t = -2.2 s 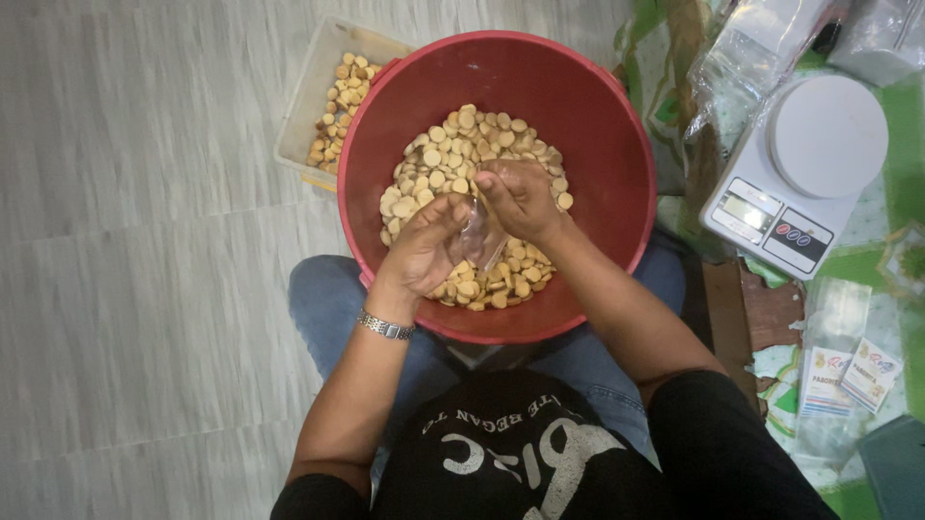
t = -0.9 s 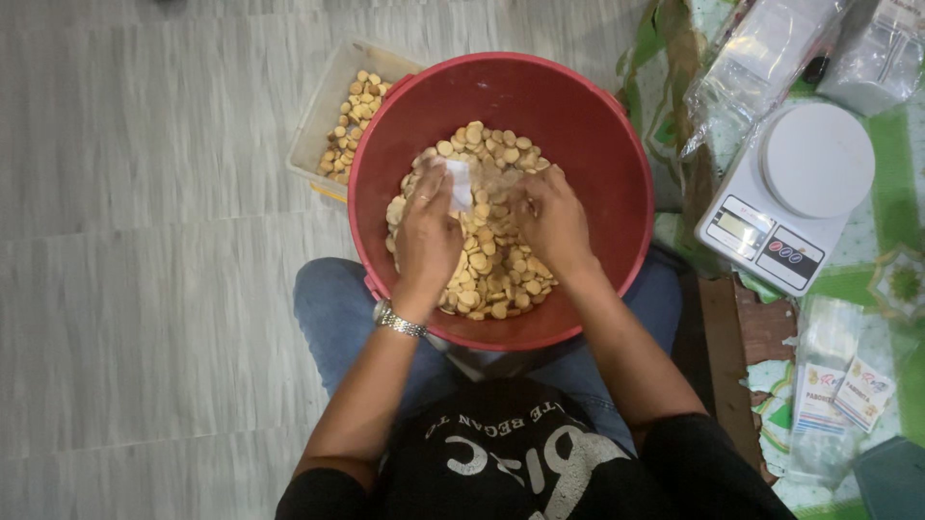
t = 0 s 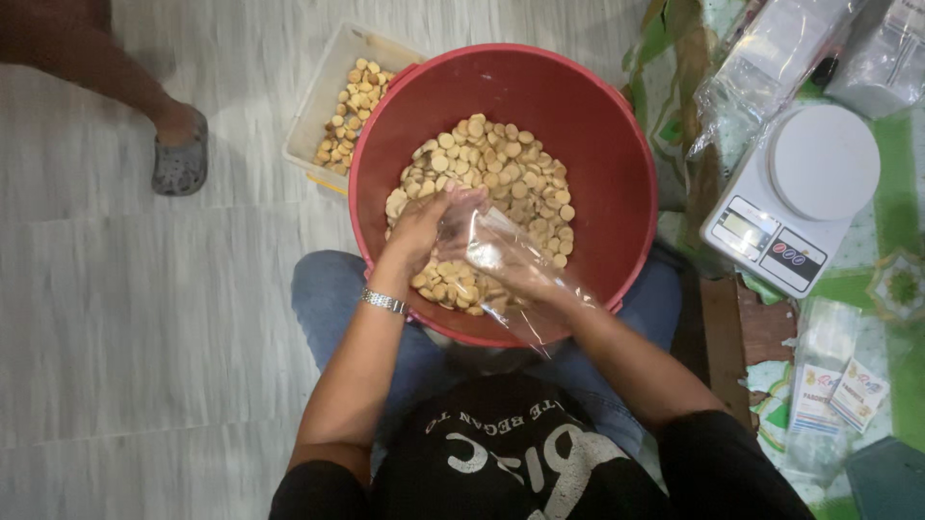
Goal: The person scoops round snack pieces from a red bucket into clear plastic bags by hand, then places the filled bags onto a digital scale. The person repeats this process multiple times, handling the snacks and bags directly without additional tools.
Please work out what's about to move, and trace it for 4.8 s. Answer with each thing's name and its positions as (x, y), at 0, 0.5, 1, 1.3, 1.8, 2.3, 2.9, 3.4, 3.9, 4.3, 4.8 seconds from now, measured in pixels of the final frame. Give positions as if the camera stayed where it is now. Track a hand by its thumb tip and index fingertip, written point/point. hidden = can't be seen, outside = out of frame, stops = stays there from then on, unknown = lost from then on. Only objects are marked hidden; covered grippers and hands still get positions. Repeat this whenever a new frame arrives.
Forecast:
clear plastic bag with label: (513, 263) (529, 252) (516, 233) (515, 254) (456, 204) (447, 178) (413, 191) (414, 186) (425, 188) (412, 185) (436, 194)
handful of round snack pieces: hidden hidden hidden hidden hidden hidden hidden hidden (456, 264) (461, 191) hidden
left hand: (451, 185)/(475, 193) (451, 203)/(471, 170) (460, 165)/(479, 166) (480, 180)/(484, 164) (393, 180)/(411, 160) (463, 179)/(462, 168) (391, 193)/(400, 174) (391, 191)/(398, 169) (401, 198)/(407, 162) (425, 210)/(433, 166) (423, 208)/(423, 173)
right hand: (491, 236)/(471, 227) (477, 213)/(464, 195) (478, 212)/(472, 211) (487, 217)/(466, 222) (510, 237)/(505, 236) (473, 189)/(456, 171) (445, 246)/(452, 239) (420, 260)/(423, 254) (454, 234)/(438, 242) (470, 161)/(448, 170) (492, 177)/(488, 163)

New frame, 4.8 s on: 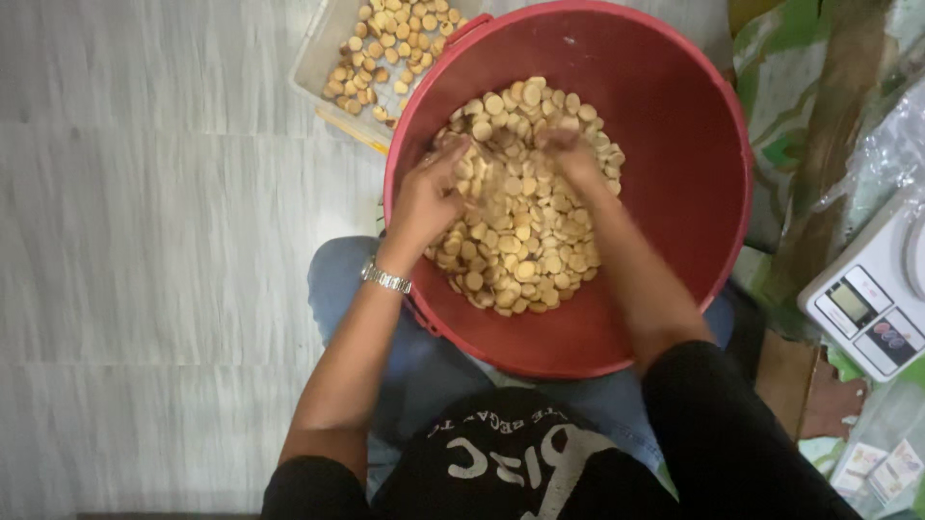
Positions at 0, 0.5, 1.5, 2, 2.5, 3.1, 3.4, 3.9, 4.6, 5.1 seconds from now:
clear plastic bag with label: (480, 176) (478, 170) (485, 184) (476, 168) (482, 153) (478, 143) (480, 147) stops
handful of round snack pieces: hidden hidden (500, 279) (529, 197) (477, 153) hidden hidden hidden hidden hidden
handful of round snack pieces: hidden hidden hidden hidden hidden (495, 275) (483, 260) (520, 220) hidden hidden
left hand: (460, 192)/(468, 147) (449, 183)/(459, 138) (454, 188)/(483, 150) (467, 197)/(491, 142) (461, 176)/(453, 116) (457, 169)/(446, 111) (456, 172)/(451, 114) (468, 178)/(465, 121) (451, 169)/(456, 114) (451, 167)/(459, 114)
right hand: (541, 149)/(539, 128) (489, 227)/(490, 210) (492, 248)/(478, 263) (554, 141)/(504, 161) (538, 170)/(527, 161) (464, 229)/(465, 221) (475, 223)/(458, 230) (537, 175)/(492, 185) (517, 212)/(527, 212) (511, 211)/(509, 192)

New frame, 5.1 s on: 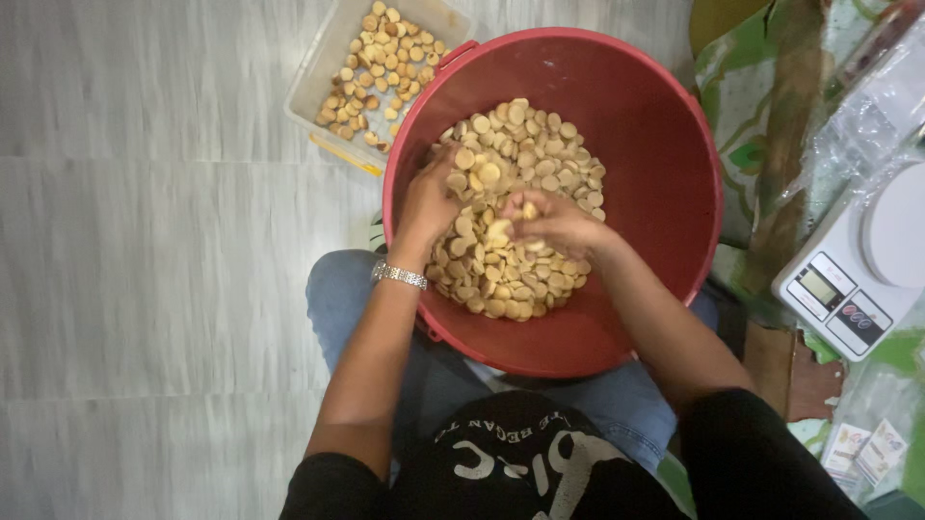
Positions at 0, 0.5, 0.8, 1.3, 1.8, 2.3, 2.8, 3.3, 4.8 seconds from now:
clear plastic bag with label: (478, 175) (481, 173) (477, 196) (475, 198) (502, 182) (590, 210) (565, 236) (571, 237) (578, 271)
left hand: (447, 193)/(454, 143) (466, 189)/(463, 139) (455, 196)/(457, 164) (458, 211)/(451, 170) (449, 187)/(422, 126) (488, 205)/(551, 168) (451, 200)/(549, 180) (482, 202)/(551, 182) (503, 209)/(559, 200)
right hand: (508, 233)/(504, 215) (496, 181)/(491, 162) (493, 216)/(495, 177) (497, 218)/(489, 182) (547, 203)/(535, 140) (784, 251)/(740, 221) (644, 296)/(601, 237) (583, 265)/(591, 212) (609, 330)/(585, 286)

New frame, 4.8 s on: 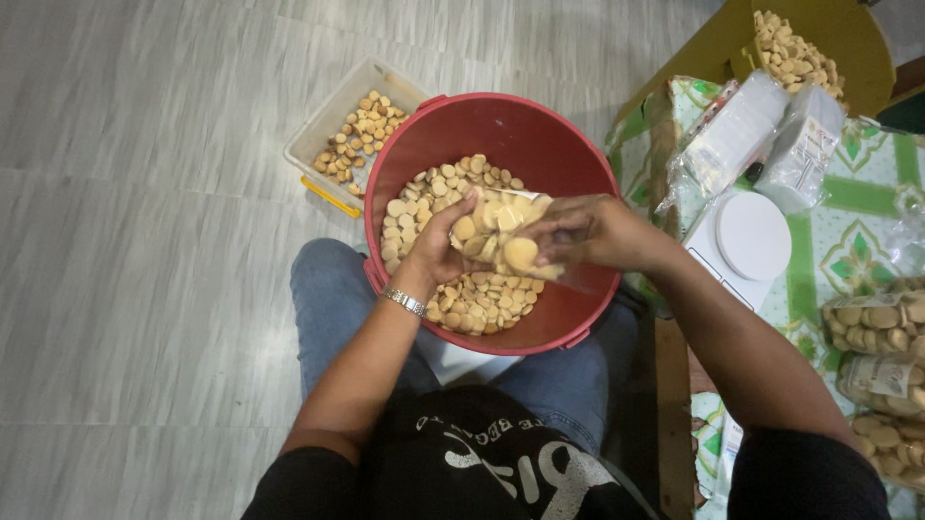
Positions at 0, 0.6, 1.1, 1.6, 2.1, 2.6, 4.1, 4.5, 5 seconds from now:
left hand: (468, 188)/(507, 198) (460, 194)/(508, 218) (465, 192)/(513, 206) (473, 203)/(497, 190) (468, 225)/(485, 189) (468, 224)/(476, 192) (461, 208)/(482, 177) (451, 195)/(488, 186) (456, 198)/(489, 189)
right hand: (542, 264)/(525, 237) (561, 238)/(539, 219) (546, 271)/(527, 267) (556, 281)/(510, 271) (541, 270)/(512, 249) (535, 280)/(500, 253) (509, 260)/(482, 236) stops

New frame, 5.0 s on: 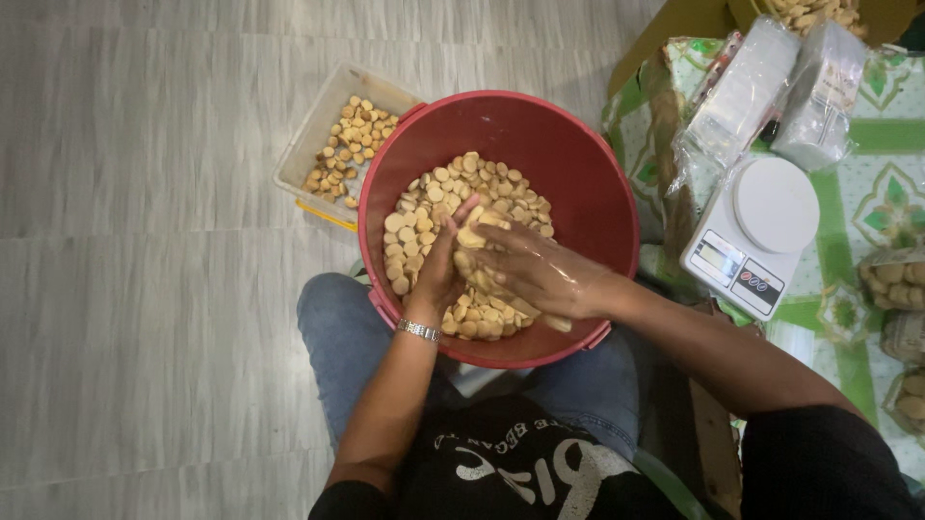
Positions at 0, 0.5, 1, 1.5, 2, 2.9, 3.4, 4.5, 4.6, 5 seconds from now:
clear plastic bag with label: (509, 263) (506, 258) (499, 252) (487, 231) (489, 217) (521, 190) (705, 217) (850, 321) stops
clear plastic bag with label: (793, 417) (793, 417) (793, 417) (793, 417) (793, 417) (793, 417) (793, 417) (805, 400) (829, 422) (595, 313)
left hand: (443, 216)/(478, 197) (441, 211)/(475, 192) (423, 209)/(463, 194) (407, 211)/(477, 200) (410, 208)/(488, 192) (449, 184)/(508, 170) (456, 205)/(500, 200) (450, 233)/(474, 234) (448, 232)/(472, 232) (524, 238)/(528, 217)
right hand: (498, 280)/(468, 251) (504, 280)/(471, 266) (512, 284)/(484, 253) (529, 255)/(509, 221) (520, 234)/(521, 217) (569, 237)/(572, 170) (851, 225)/(840, 211) (799, 379)/(824, 409) (834, 409)/(870, 419) (609, 310)/(606, 299)

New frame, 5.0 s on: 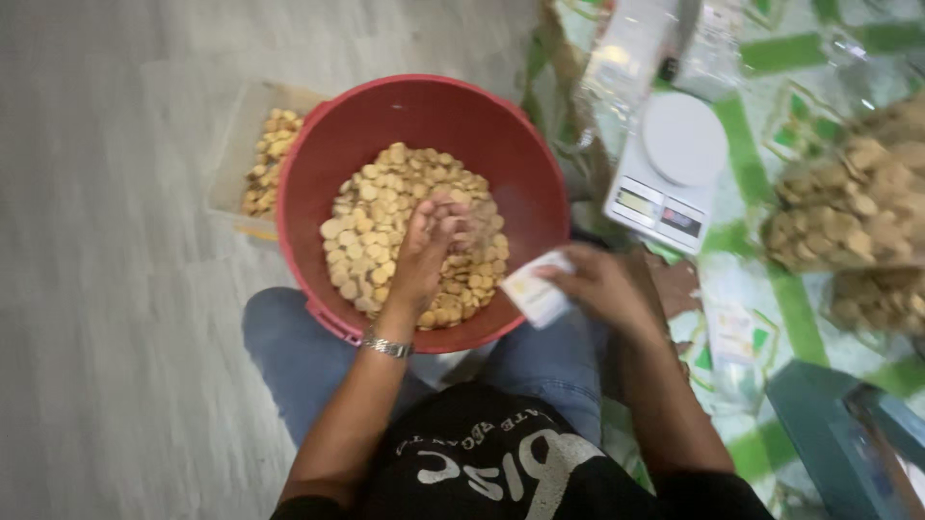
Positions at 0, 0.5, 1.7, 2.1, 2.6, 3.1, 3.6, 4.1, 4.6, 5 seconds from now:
clear plastic bag with label: (532, 285) (416, 267) (436, 267) (433, 263) (389, 219) (412, 221) (406, 207) (468, 239) (477, 267) (471, 264)
left hand: (446, 224)/(448, 202) (365, 207)/(391, 233) (412, 238)/(419, 230) (425, 245)/(426, 245) (405, 232)/(407, 232) (384, 236)/(391, 220) (385, 243)/(386, 192) (520, 318)/(531, 295) (389, 207)/(413, 207) (395, 214)/(411, 203)
right hand: (549, 278)/(547, 268) (390, 199)/(397, 218) (430, 199)/(444, 222) (430, 200)/(444, 224) (425, 227)/(428, 219) (442, 223)/(430, 212) (455, 222)/(443, 211) (423, 213)/(404, 200) (429, 245)/(416, 243) (447, 221)/(422, 221)

